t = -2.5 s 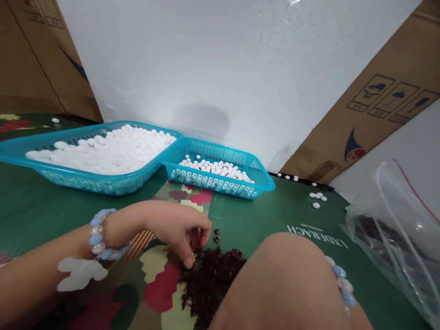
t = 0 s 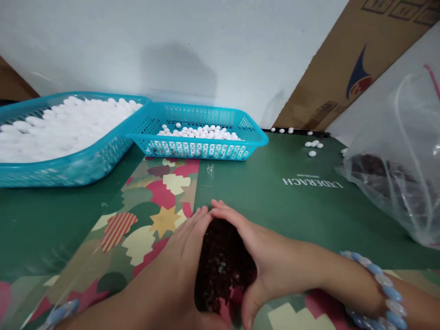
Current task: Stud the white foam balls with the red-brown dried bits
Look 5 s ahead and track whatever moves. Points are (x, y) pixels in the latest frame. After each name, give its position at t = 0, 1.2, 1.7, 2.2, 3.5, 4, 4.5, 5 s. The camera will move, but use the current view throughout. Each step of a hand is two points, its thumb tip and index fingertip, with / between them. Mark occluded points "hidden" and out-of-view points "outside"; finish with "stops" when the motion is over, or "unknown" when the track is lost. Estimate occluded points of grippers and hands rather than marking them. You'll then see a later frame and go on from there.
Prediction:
pile of red-brown dried bits: (221, 266) (223, 239) (215, 209) (212, 223) (217, 234) (219, 222) (219, 221) (217, 210)
left hand: (225, 321)/(221, 213) (248, 281)/(232, 208) (233, 241)/(224, 172) (152, 297)/(154, 185) (228, 253)/(225, 195) (211, 227)/(216, 196) (215, 227)/(220, 201) (212, 208)/(215, 203)
right hand: outside/(203, 214) (230, 307)/(204, 198) (216, 263)/(197, 164) (271, 286)/(248, 181) (207, 269)/(209, 192) (205, 239)/(209, 196) (201, 239)/(209, 195) (205, 222)/(210, 186)

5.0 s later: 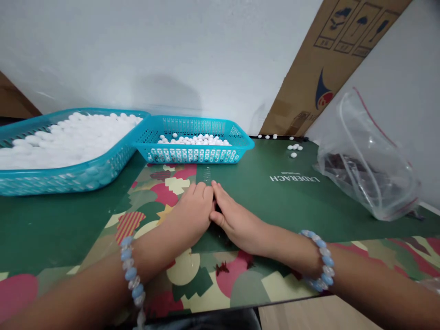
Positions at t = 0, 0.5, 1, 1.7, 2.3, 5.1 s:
pile of red-brown dried bits: (215, 205) (208, 204) (206, 212) stops
left hand: (211, 202)/(214, 200) (206, 167)/(215, 172) (180, 157)/(194, 159) (193, 151)/(219, 157) (183, 154)/(210, 163) unknown
right hand: (206, 214)/(208, 185) (219, 161)/(210, 159) (225, 148)/(217, 160) (222, 258)/(223, 252) (255, 273)/(264, 281) unknown

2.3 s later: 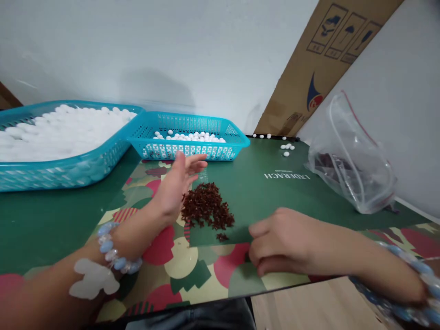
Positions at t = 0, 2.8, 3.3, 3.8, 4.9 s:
white foam ball: hidden hidden hidden (43, 82) (202, 113)

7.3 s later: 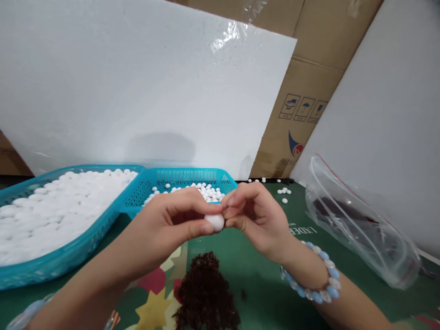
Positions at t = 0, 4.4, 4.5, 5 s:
left hand: (218, 220)/(227, 221) (45, 198)/(47, 187) (67, 193)/(64, 174) (114, 197)/(117, 190)

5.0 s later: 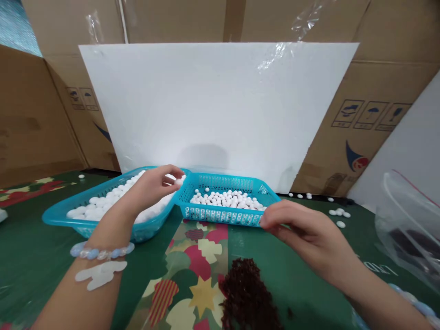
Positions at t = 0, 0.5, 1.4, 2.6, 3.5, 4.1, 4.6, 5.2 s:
white foam ball: hidden hidden (169, 175) (265, 211) (269, 220) (272, 220) (274, 210) (284, 213)
red-brown dried bit: hidden hidden (259, 231) (281, 220) (277, 218) (283, 216) hidden hidden
left hand: (183, 187)/(182, 183) (155, 210)/(158, 207) (171, 176)/(172, 169) (266, 223)/(277, 208) (273, 230)/(283, 226) (275, 232)/(261, 223) (268, 215)/(276, 221) (279, 218)/(277, 211)
right hand: (273, 222)/(264, 234) (274, 222)/(269, 233) (263, 226)/(259, 235) (280, 214)/(285, 225) (274, 217)/(286, 224) (280, 212)/(285, 218) (280, 211)/(278, 212) (285, 225)/(279, 203)

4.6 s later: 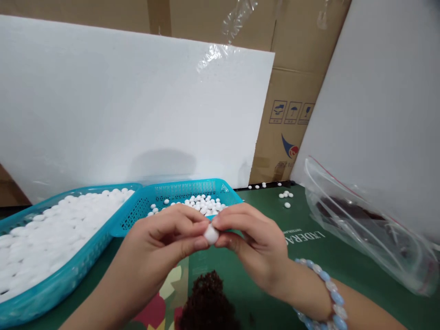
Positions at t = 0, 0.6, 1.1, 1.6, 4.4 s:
white foam ball: (211, 234) (218, 237) (220, 216) hidden hidden
left hand: (208, 238)/(213, 246) (217, 241)/(211, 236) unknown
right hand: (218, 233)/(211, 239) (218, 255)/(208, 229) (219, 211)/(200, 204) (212, 233)/(202, 230) outside

